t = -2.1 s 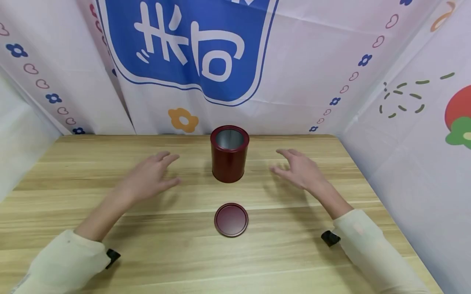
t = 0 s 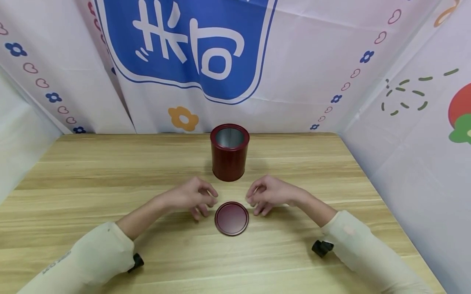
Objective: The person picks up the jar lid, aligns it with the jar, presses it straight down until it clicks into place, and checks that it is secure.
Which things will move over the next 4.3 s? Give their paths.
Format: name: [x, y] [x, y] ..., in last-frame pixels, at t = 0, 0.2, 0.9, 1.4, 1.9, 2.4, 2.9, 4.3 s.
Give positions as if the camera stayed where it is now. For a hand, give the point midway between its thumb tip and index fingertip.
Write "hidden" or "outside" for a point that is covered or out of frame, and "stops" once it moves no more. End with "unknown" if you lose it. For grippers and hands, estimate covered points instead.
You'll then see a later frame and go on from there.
round dark red jar lid: [232, 219] [232, 219] [232, 219] [232, 219] [231, 218] [232, 217] [232, 212] [233, 199]
left hand: [210, 200] [210, 200] [211, 200] [211, 201] [212, 200] [212, 199] [212, 194] [214, 188]
right hand: [243, 200] [242, 199] [240, 200] [240, 199] [240, 199] [241, 198] [240, 194] [239, 186]

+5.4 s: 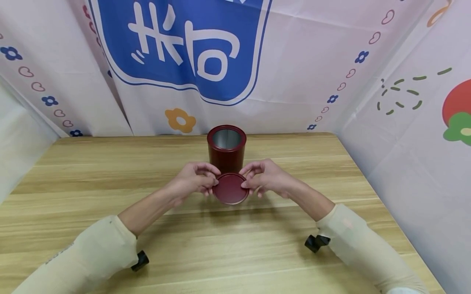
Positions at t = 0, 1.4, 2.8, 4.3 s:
round dark red jar lid: [230, 189] [231, 177] [230, 167] [230, 157]
left hand: [212, 179] [214, 168] [212, 159] [212, 149]
right hand: [235, 181] [237, 169] [236, 159] [236, 149]

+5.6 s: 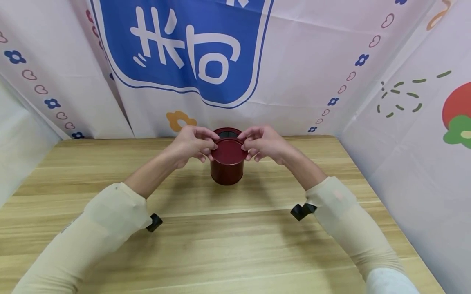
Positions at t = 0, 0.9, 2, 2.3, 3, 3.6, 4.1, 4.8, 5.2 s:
round dark red jar lid: [229, 152] [228, 147] [229, 140] stops
left hand: [211, 142] [210, 138] stops
right hand: [234, 143] [234, 138] [233, 133] stops

